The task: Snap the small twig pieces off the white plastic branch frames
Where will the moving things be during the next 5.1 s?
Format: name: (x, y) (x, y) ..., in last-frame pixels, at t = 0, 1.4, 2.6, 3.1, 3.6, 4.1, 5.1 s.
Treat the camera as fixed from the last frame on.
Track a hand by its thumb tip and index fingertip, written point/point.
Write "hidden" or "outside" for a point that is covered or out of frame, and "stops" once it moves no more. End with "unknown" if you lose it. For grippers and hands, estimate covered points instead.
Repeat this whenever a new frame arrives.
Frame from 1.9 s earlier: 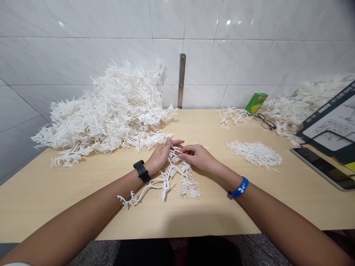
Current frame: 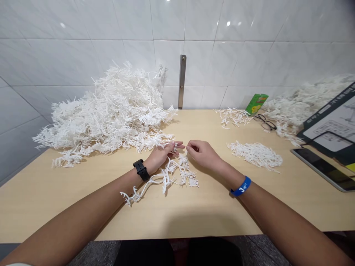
left hand: (177, 141)/(183, 143) (180, 145)/(187, 149) (173, 138)/(184, 141) (181, 143)/(190, 142) (183, 147)/(182, 150) (183, 148)/(182, 147) (181, 149)/(175, 158)

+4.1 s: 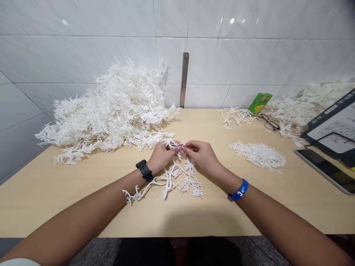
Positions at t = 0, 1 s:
left hand: (184, 147)/(183, 146) (182, 148)/(176, 157)

